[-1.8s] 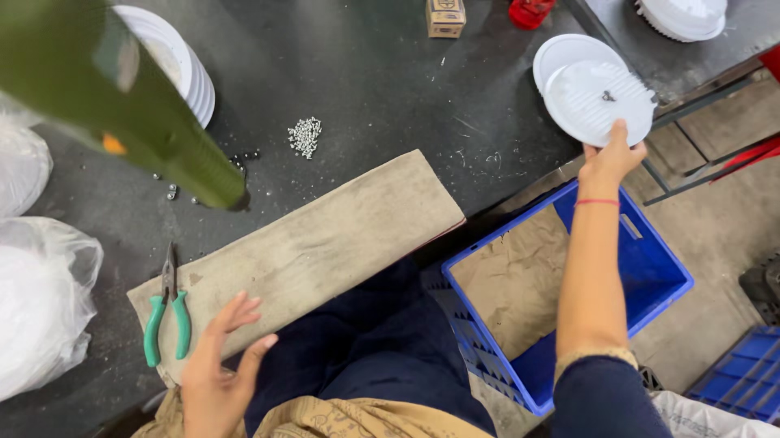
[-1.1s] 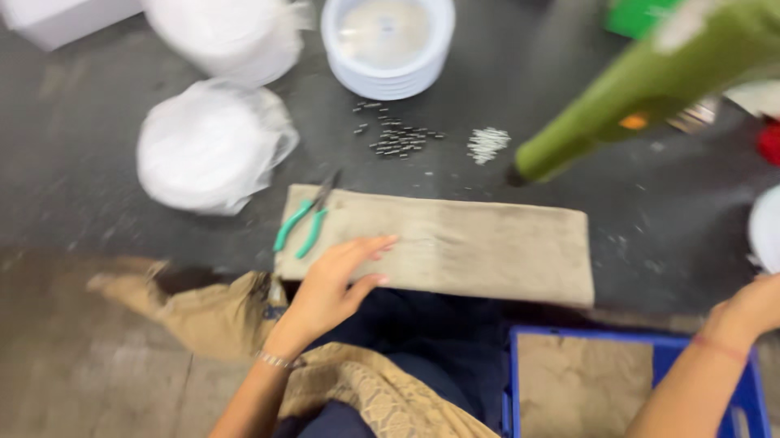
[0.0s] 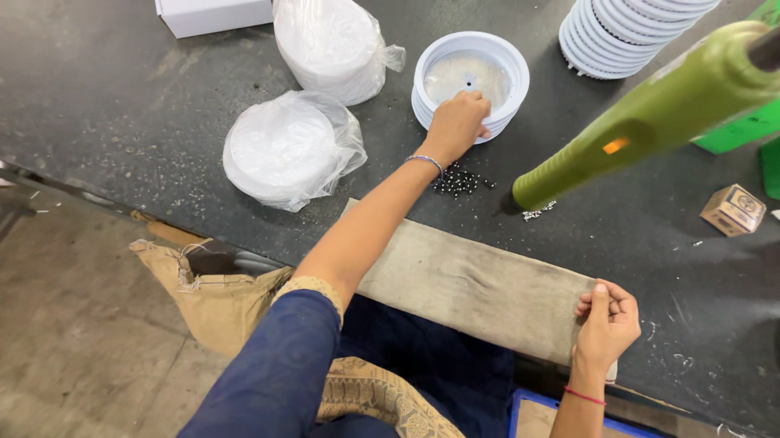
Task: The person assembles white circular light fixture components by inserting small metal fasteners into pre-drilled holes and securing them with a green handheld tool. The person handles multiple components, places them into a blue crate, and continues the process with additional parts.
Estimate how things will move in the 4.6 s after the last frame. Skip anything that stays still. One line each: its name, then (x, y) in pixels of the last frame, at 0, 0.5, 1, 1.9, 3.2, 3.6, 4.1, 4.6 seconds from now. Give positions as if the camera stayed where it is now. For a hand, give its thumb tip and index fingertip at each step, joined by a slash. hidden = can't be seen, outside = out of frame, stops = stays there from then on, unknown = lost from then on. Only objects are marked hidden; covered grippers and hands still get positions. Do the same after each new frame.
white round ribbed fixture housing: (472, 75) (466, 53) (432, 242) (459, 280) (461, 268) stops
green electric screwdriver: (640, 119) (640, 119) (640, 119) (640, 119) (640, 119) (651, 222) (696, 359) (696, 358)
small black clip with screws: hidden hidden hidden hidden hidden hidden (419, 155) (435, 174)
left hand: (497, 127)/(493, 109) (454, 33)/(450, 21) (378, 207)/(389, 211) (431, 262)/(416, 207) (425, 306)/(419, 233) (416, 250)/(412, 213) (425, 147)/(421, 146) (436, 173)/(436, 168)
right hand: (603, 284)/(602, 281) (604, 285)/(604, 282) (591, 280)/(590, 277) (515, 302)/(536, 284) (545, 259)/(612, 220) (581, 199)/(601, 205) (686, 317)/(687, 334) (665, 316)/(673, 330)

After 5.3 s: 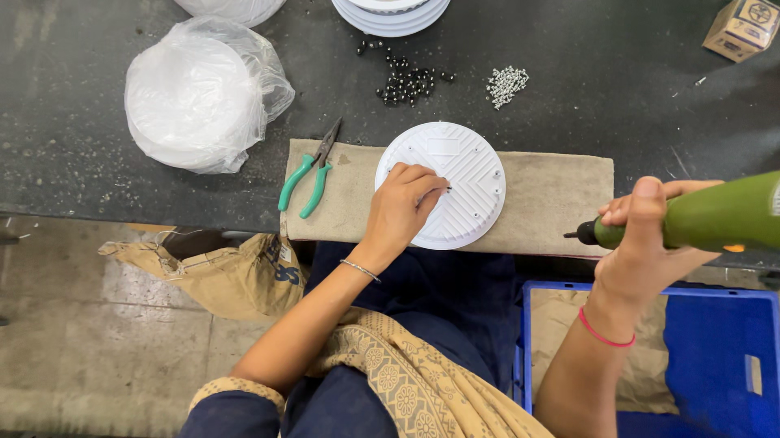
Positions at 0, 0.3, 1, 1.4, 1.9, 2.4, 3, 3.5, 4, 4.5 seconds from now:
green electric screwdriver: (701, 219) (701, 220) (681, 192) (608, 138) (581, 130) (561, 129) (552, 128) (544, 113) (557, 138) (645, 152)
small black clip with screws: (447, 187) (446, 191) (445, 189) (430, 185) (411, 181) (399, 169) (404, 191) (400, 188) (400, 182) (401, 203)
left hand: (440, 194)/(444, 185) (433, 200)/(445, 188) (409, 218)/(442, 187) (402, 213)/(426, 184) (389, 209)/(406, 177) (378, 198)/(392, 165) (381, 218)/(396, 187) (379, 215)/(393, 184) (379, 212)/(393, 179) (400, 212)/(400, 197)
right hand: (647, 181)/(662, 198) (644, 186)/(660, 200) (606, 161)/(616, 175) (487, 126)/(500, 136) (443, 116)/(455, 127) (419, 104)/(430, 115) (421, 127)/(435, 138) (411, 117)/(424, 130) (423, 122)/(437, 131) (497, 141)/(507, 163)

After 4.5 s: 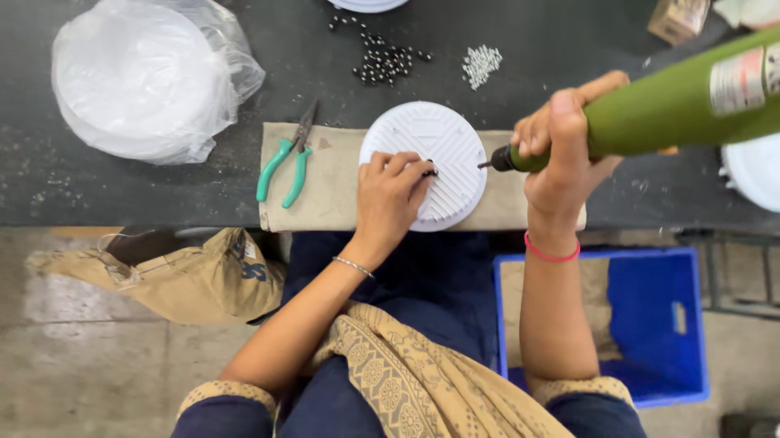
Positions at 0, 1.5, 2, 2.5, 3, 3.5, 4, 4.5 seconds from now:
green electric screwdriver: (658, 112) (597, 77) (558, 69) (543, 67) (553, 71) (610, 110) (653, 153) (662, 162)
small black clip with screws: (430, 173) (428, 162) (420, 157) (415, 155) (415, 158) (424, 167) (427, 164) (428, 172)
left hand: (428, 182)/(429, 167) (414, 188)/(425, 158) (408, 183)/(414, 154) (404, 181)/(408, 151) (409, 178)/(411, 152) (424, 175)/(423, 164) (425, 168)/(424, 159) (420, 182)/(427, 168)
right hand: (566, 95)/(571, 117) (499, 80)/(508, 96) (471, 71)/(483, 88) (458, 72)/(469, 85) (466, 75)/(475, 87) (529, 101)/(532, 119) (574, 136)/(581, 148) (582, 146)/(590, 159)

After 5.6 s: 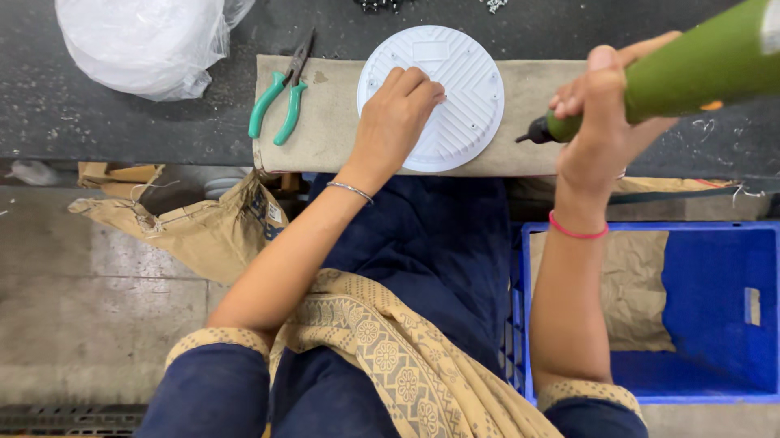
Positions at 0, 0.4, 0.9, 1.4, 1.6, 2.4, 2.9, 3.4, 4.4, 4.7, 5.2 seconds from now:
green electric screwdriver: (682, 73) (677, 119) (656, 128) (639, 37) outside outside outside outside outside outside (631, 7)
small black clip with screws: (442, 96) (445, 109) (439, 115) (436, 106) (426, 94) (395, 72) (393, 61) (386, 52) (379, 54) (379, 61) (411, 82)
left hand: (440, 99)/(438, 92) (441, 109)/(443, 103) (425, 127)/(443, 104) (417, 135)/(432, 101) (406, 129)/(420, 89) (383, 111)/(390, 65) (379, 100)/(385, 52) (372, 90)/(378, 49) (369, 90)/(373, 50) (374, 79)/(372, 52) (410, 93)/(408, 77)
right hand: (601, 54)/(611, 69) (606, 97)/(619, 107) (579, 107)/(593, 117) (547, 20)/(554, 51) outside outside outside outside outside outside outside/(591, 3)

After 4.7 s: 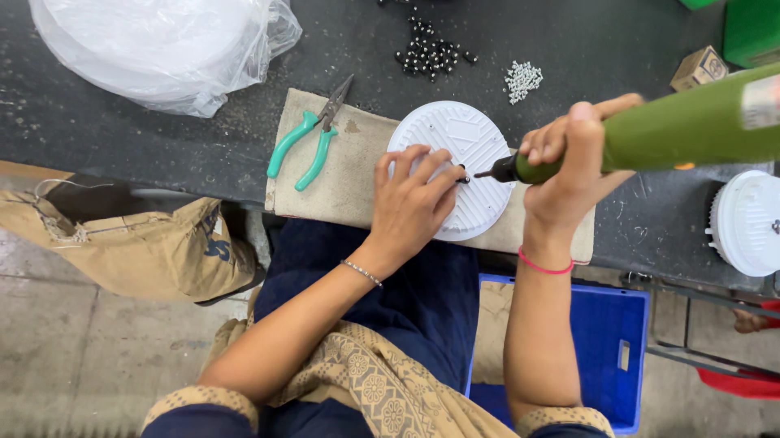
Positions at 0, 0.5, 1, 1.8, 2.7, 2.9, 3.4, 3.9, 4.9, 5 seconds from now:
green electric screwdriver: (652, 131) (704, 240) (711, 277) (692, 273) (692, 195) (680, 185) (647, 157) (637, 155) stops
small black clip with screws: (463, 180) (489, 204) (510, 217) (507, 226) (500, 202) (496, 200) (481, 193) (475, 189) (470, 182) (470, 185)
left hand: (454, 192)/(460, 172) (476, 206)/(481, 195) (488, 213)/(492, 207) (472, 219)/(492, 212) (459, 222)/(491, 198) (456, 217)/(487, 193) (452, 212)/(477, 187) (449, 211)/(471, 182) stops
right hand: (587, 109)/(584, 129) (679, 205)/(671, 220) (680, 246)/(675, 259) (660, 242)/(655, 256) (639, 167)/(636, 183) (626, 155)/(620, 173) (591, 129)/(589, 147) (580, 126)/(576, 143) (566, 124)/(566, 143) (564, 127)/(563, 145)

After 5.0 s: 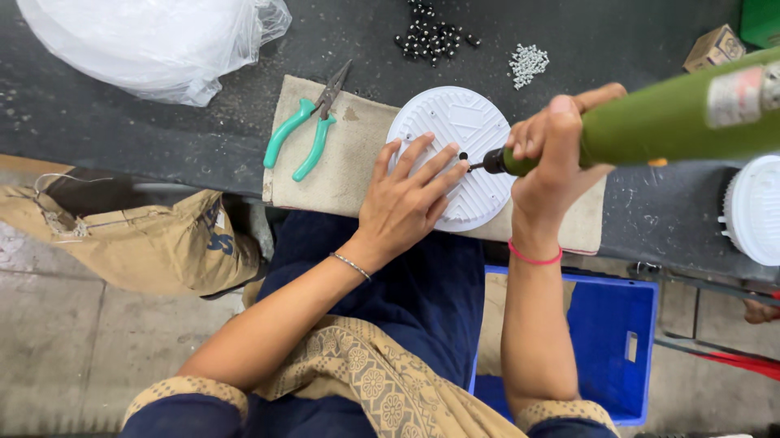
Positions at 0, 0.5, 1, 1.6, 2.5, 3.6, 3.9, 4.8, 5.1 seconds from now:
green electric screwdriver: (640, 125) (732, 203) (732, 292) (703, 272) (685, 261) (686, 264) (683, 266) (679, 155) (665, 152)
small black clip with screws: (467, 168) (460, 172) (453, 174) (421, 154) (414, 144) (378, 86) (367, 66) stops
small black clip with screws: hidden hidden hidden hidden hidden (477, 112) (498, 191) (459, 159) (453, 152)
left hand: (444, 196)/(462, 166) (463, 196)/(471, 180) (480, 205)/(486, 198) (468, 191)/(473, 177) (448, 167)/(455, 160) (471, 120)/(476, 111) (491, 195)/(497, 187) (458, 164)/(455, 156) (450, 157)/(446, 148)
right hand: (566, 101)/(564, 121) (689, 161)/(682, 178) (681, 257)/(686, 270) (632, 247)/(639, 259) (632, 235)/(639, 246) (629, 236)/(633, 248) (623, 241)/(628, 253) (591, 148)/(598, 163) (574, 136)/(579, 151)

